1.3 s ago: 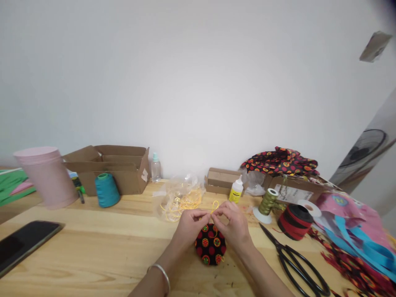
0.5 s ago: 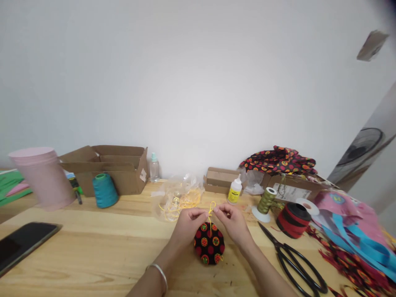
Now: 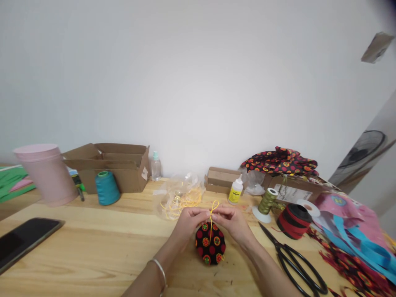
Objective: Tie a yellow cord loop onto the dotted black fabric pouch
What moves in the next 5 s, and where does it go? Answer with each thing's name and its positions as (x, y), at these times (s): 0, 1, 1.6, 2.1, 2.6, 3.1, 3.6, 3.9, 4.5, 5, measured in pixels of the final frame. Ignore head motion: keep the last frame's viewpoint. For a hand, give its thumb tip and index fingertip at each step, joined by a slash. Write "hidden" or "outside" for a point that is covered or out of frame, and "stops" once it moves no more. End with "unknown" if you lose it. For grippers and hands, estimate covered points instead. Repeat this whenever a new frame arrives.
left hand: (212, 213)/(211, 224) (212, 214)/(213, 225) (215, 215)/(215, 224) (214, 212)/(215, 221) (212, 212)/(211, 223) (214, 213)/(215, 221) (211, 210)/(212, 219) (212, 211)/(215, 217) (212, 212)/(211, 223) (211, 213)/(204, 225)
right hand: (211, 216)/(208, 216) (214, 212)/(216, 218) (215, 212)/(217, 219) (214, 212)/(213, 216) (215, 211)/(218, 217) (215, 211)/(217, 218) (214, 212)/(214, 215) (213, 212)/(213, 215) (213, 216)/(213, 221) (214, 212)/(214, 218)

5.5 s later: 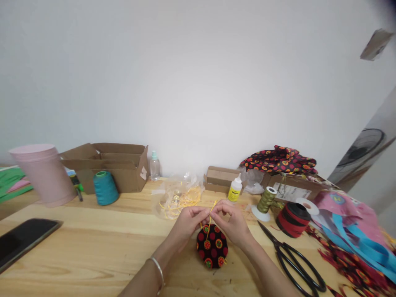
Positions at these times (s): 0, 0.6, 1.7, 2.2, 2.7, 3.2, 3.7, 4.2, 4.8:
left hand: (209, 209)/(209, 222) (210, 213)/(211, 223) (209, 212)/(205, 223) (209, 213)/(205, 224) (210, 213)/(205, 224) (211, 212)/(211, 224) (212, 213)/(213, 223) (209, 211)/(207, 223) (213, 221)/(211, 232)

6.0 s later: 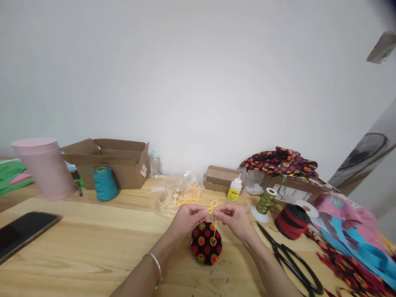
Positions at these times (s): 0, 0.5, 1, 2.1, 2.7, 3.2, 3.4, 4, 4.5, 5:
left hand: (209, 210)/(207, 222) (210, 210)/(208, 222) (208, 209)/(207, 220) (211, 211)/(215, 219) (211, 211)/(216, 210) (203, 205)/(206, 205) (203, 206)/(206, 206) (207, 207)/(209, 210) (208, 211)/(211, 213) (206, 205)/(209, 211)
right hand: (212, 213)/(212, 215) (214, 209)/(213, 208) (209, 211)/(209, 214) (212, 209)/(213, 216) (212, 208)/(212, 213) (215, 208)/(210, 209) (215, 211)/(210, 210) (212, 212)/(209, 214) (217, 208)/(214, 210) (211, 207)/(209, 206)

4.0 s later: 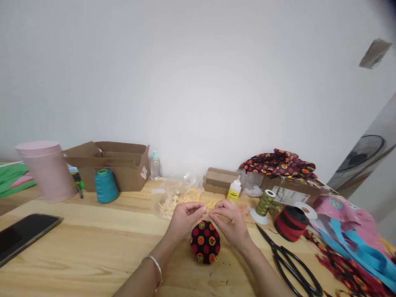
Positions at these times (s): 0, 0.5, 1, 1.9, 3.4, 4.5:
left hand: (207, 208)/(209, 211) (207, 212)/(210, 215) (206, 207)/(209, 212) (212, 212)/(214, 212) stops

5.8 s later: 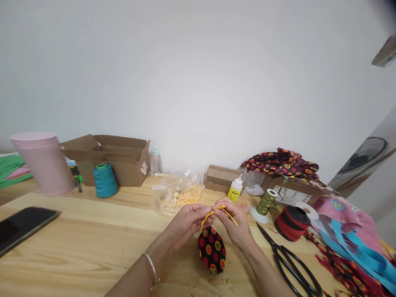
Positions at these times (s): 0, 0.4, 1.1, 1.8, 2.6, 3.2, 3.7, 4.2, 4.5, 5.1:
dotted black fabric pouch: (212, 250) (212, 248) (208, 246) (206, 241) stops
left hand: (211, 209)/(216, 214) (215, 214)/(218, 219) (211, 213)/(213, 225) (207, 205)/(208, 217) (213, 215)/(216, 225) (208, 206)/(213, 209) (211, 213)/(216, 219) (214, 214)/(219, 221) (211, 210)/(218, 210) (208, 207)/(212, 207)
right hand: (216, 208)/(214, 214) (216, 209)/(214, 214) (214, 215)/(208, 205) (213, 211)/(209, 213) (216, 211)/(217, 215) (214, 210)/(210, 208) (213, 212)/(211, 212) (217, 210)/(219, 215) (212, 209)/(211, 213) (212, 210)/(208, 211)

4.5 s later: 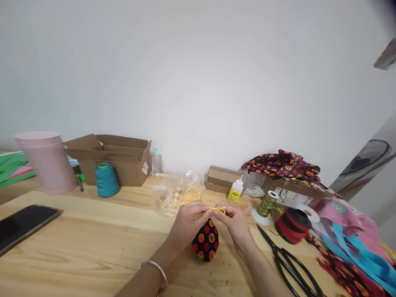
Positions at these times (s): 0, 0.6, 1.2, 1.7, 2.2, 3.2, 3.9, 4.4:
left hand: (212, 210)/(219, 211) (208, 207)/(213, 208) (214, 216)/(220, 219) (216, 217)/(221, 222) (209, 207)/(213, 207) (212, 210)/(217, 212) (210, 214)/(210, 227) (215, 214)/(220, 213)
right hand: (213, 210)/(212, 214) (212, 211)/(209, 212) (216, 210)/(216, 214) (217, 208)/(217, 214) (214, 210)/(209, 211) (215, 209)/(213, 214) (214, 214)/(216, 221) (217, 208)/(215, 213)

